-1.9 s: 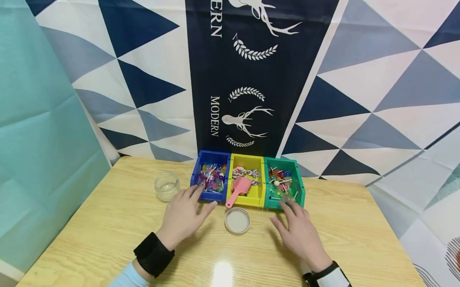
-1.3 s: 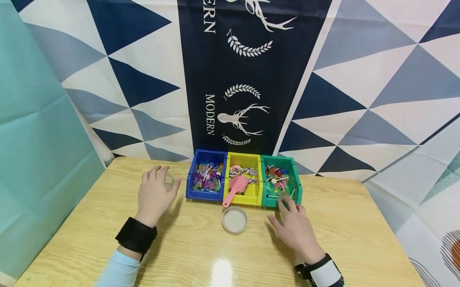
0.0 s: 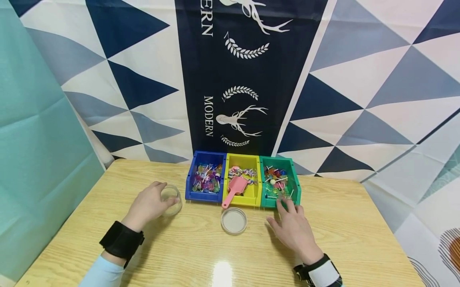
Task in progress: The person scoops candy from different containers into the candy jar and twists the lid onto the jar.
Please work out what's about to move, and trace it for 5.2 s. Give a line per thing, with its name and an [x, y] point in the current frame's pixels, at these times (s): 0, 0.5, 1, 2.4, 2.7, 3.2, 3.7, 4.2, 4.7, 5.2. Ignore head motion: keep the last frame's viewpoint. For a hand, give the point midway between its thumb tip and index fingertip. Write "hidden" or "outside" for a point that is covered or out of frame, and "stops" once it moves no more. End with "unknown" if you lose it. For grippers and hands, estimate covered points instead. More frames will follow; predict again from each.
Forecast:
clear plastic jar: [170, 200] [178, 214] [191, 228] [224, 256] [228, 260] [235, 262] stops
left hand: [179, 191] [188, 204] [205, 221] [240, 254] [244, 258] [252, 262] [255, 255] [225, 198] [204, 168] [202, 164]
right hand: [280, 209] [280, 208] [275, 205] [269, 201] [249, 196] [234, 196] [239, 197] stops

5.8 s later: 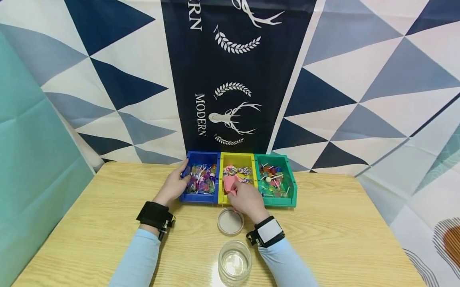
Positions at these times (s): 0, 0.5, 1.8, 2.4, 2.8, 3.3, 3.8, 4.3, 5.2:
pink plastic scoop: [230, 185] [233, 185] [241, 172] [241, 176] [241, 174] [238, 172] [239, 172] [239, 173] [236, 180]
right hand: [237, 194] [242, 193] [253, 168] [250, 173] [252, 172] [249, 171] [252, 170] [252, 171] [247, 177]

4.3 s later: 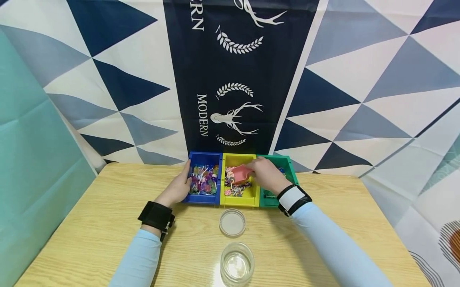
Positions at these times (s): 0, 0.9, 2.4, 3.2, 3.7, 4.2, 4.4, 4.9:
pink plastic scoop: [241, 174] [238, 181] [254, 192] [253, 240] [251, 243] [249, 248] [248, 249] [253, 222]
bunch of multicolored swirl lollipops: hidden [230, 183] [247, 193] [250, 249] [249, 250] [244, 260] [237, 268] [237, 268]
right hand: [254, 172] [249, 177] [272, 189] [267, 231] [265, 235] [263, 242] [262, 244] [270, 215]

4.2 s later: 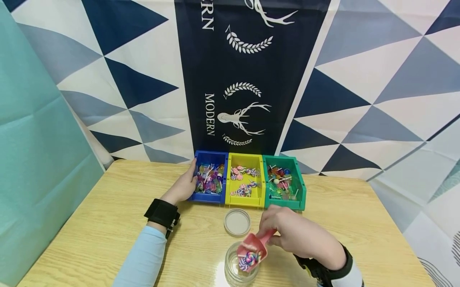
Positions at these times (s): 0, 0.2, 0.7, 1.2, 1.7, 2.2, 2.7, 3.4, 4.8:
pink plastic scoop: [254, 248] [254, 249] [259, 222] [252, 176] [239, 178] [237, 177] [239, 176] stops
bunch of multicolored swirl lollipops: [249, 260] [242, 268] stops
right hand: [269, 243] [268, 244] [276, 216] [265, 173] [252, 176] [251, 177] [253, 175] stops

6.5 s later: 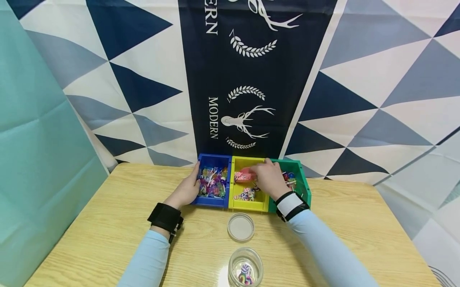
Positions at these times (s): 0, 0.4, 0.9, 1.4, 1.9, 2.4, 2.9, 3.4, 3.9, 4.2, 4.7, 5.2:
pink plastic scoop: [246, 175] [246, 176] [246, 176] [248, 176] [256, 174] [263, 179] [267, 186] [262, 232] [260, 252] [259, 256] [258, 255] [256, 252]
bunch of pink swirl lollipops: [242, 176] [243, 177] [243, 178] [244, 178] [248, 173] [253, 174] [261, 185] [260, 235] [259, 256] [258, 260] [255, 258] [254, 256]
right hand: [258, 175] [259, 178] [260, 178] [263, 178] [271, 178] [279, 183] [288, 190] [284, 227] [279, 244] [277, 248] [274, 250] [272, 249]

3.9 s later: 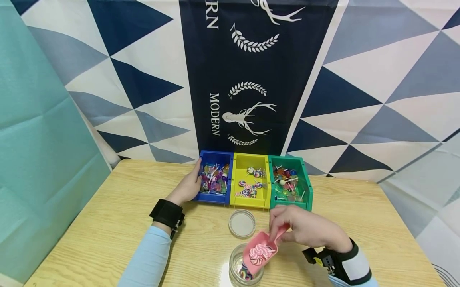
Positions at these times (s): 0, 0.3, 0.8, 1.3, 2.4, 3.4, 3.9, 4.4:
pink plastic scoop: [261, 250] [260, 253] [258, 252] [256, 249] [262, 241] [217, 187] [213, 187] [212, 188]
bunch of pink swirl lollipops: [260, 254] [258, 257] [256, 255] [254, 253] [240, 265] stops
right hand: [279, 242] [278, 246] [275, 247] [272, 246] [277, 228] [234, 183] [228, 184] [225, 182]

